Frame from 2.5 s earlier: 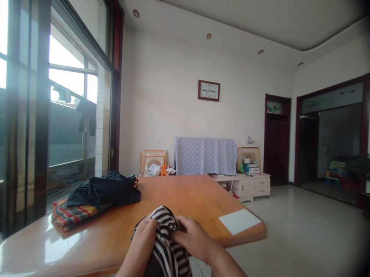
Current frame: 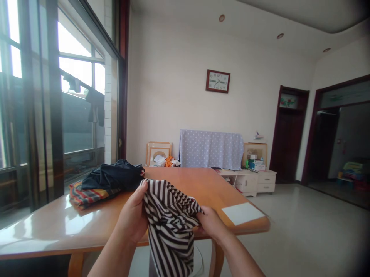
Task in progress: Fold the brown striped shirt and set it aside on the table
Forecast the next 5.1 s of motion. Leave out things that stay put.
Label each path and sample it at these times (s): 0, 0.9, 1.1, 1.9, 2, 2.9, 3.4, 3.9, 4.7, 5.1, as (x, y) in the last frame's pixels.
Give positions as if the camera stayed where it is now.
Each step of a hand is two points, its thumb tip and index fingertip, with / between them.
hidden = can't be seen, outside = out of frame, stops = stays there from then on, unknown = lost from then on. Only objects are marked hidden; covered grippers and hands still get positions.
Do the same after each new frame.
brown and white striped shirt: (172, 225) (176, 225) (179, 227) (192, 235) (192, 235) (169, 238) (182, 241) (185, 242) (165, 226) (181, 233)
left hand: (150, 185)/(155, 182) (146, 190)/(147, 188) (151, 196)/(151, 194) (190, 214)/(187, 221) (187, 209)/(185, 219) unknown
right hand: (194, 212)/(194, 216) (201, 197)/(197, 196) (205, 192)/(197, 194) (206, 189)/(195, 189) (205, 189)/(194, 188) (177, 213)/(176, 204) (202, 188)/(192, 188) (205, 184)/(190, 180) (192, 215)/(187, 211) (209, 192)/(200, 190)

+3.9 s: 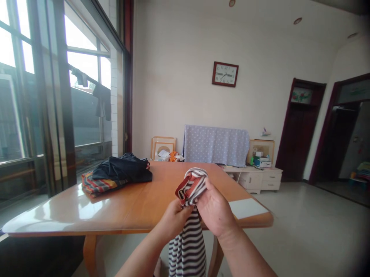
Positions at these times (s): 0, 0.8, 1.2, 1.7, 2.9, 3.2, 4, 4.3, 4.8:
brown and white striped shirt: (190, 229) (171, 215) (185, 222) (193, 231) (179, 224) (186, 230) (191, 235) (196, 231) (190, 233)
left hand: (197, 207)/(198, 201) (160, 166)/(171, 166) (162, 174)/(165, 173) (188, 207)/(186, 206) (174, 177)/(174, 175) (171, 181)/(174, 183) (190, 194)/(187, 199) (194, 201)/(194, 210) (187, 199)/(185, 201)
right hand: (210, 177)/(195, 173) (196, 206)/(191, 203) (213, 185)/(204, 183) (211, 176)/(204, 177) (189, 199)/(186, 201) (202, 186)/(193, 184) (212, 179)/(202, 182) stops

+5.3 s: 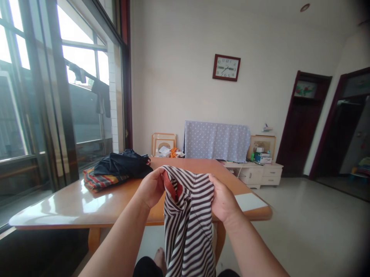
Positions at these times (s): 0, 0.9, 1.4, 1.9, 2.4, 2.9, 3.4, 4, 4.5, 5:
brown and white striped shirt: (188, 222) (187, 224) (188, 225) (173, 231) (183, 222) (191, 226) (196, 242) (192, 235) (177, 233) (176, 225)
left hand: (167, 170)/(169, 172) (178, 184)/(184, 187) (175, 182)/(181, 186) (168, 167)/(176, 174) (158, 167)/(160, 165) (166, 173)/(167, 172) (210, 223)/(203, 190) (187, 191)/(193, 193) (170, 182)/(183, 187) (163, 181)/(181, 181)
right hand: (210, 176)/(202, 176) (218, 174)/(213, 180) (215, 174)/(212, 181) unknown

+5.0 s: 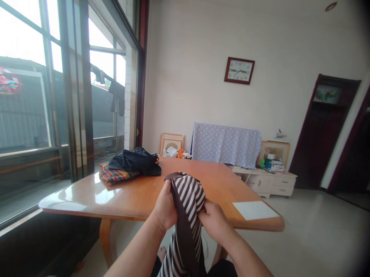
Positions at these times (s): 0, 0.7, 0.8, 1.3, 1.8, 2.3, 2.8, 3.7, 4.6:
brown and white striped shirt: (185, 223) (191, 222) (193, 220) (198, 221) (212, 223) (193, 220) (180, 218) (188, 213) (185, 217)
left hand: (174, 180)/(191, 181) (167, 178)/(177, 184) (162, 178)/(171, 183) (163, 188)/(163, 194) (197, 212)/(198, 197) (188, 164)/(192, 164) (179, 151)/(181, 154) (168, 146)/(165, 149) (166, 152)/(161, 160)
right hand: (198, 212)/(193, 210) (212, 192)/(209, 191) (220, 187)/(217, 187) (246, 172)/(228, 171) (233, 161)/(209, 164) (212, 172)/(205, 174) (196, 209)/(195, 217) (231, 174)/(232, 176) (241, 168)/(241, 170)

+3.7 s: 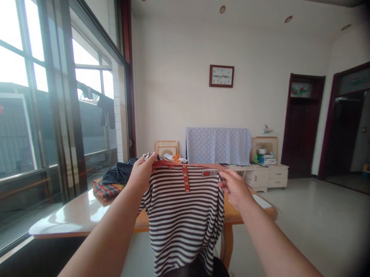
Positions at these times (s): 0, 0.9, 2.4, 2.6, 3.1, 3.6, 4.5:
brown and white striped shirt: (184, 214) (181, 218) (183, 196) (181, 185) (184, 207) (183, 209) (185, 191)
left hand: (158, 154)/(157, 157) (158, 160)/(154, 168) (156, 145)/(159, 147) (167, 150)/(161, 138) (169, 186)/(166, 176) (163, 196)/(161, 195) (164, 168)/(158, 166)
right hand: (220, 172)/(222, 174) (227, 166)/(228, 167) (214, 148)/(213, 150) (214, 145)/(212, 143) (206, 177)/(207, 174) unknown

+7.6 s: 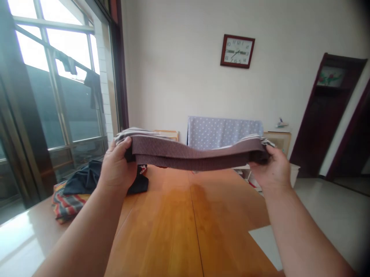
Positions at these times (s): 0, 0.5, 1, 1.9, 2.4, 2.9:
brown and white striped shirt: (191, 155) (188, 202) (189, 209) (185, 216) (185, 217) (186, 219)
left hand: (132, 138)/(131, 130) (138, 209)/(140, 211) (124, 232)/(122, 227) (156, 260)/(162, 251) (159, 259)/(163, 255) (167, 261)/(168, 256)
right hand: (267, 145)/(266, 140) (246, 215)/(245, 215) (263, 231)/(256, 224) (267, 259)/(262, 257) (269, 258)/(265, 259) (269, 259)/(267, 259)

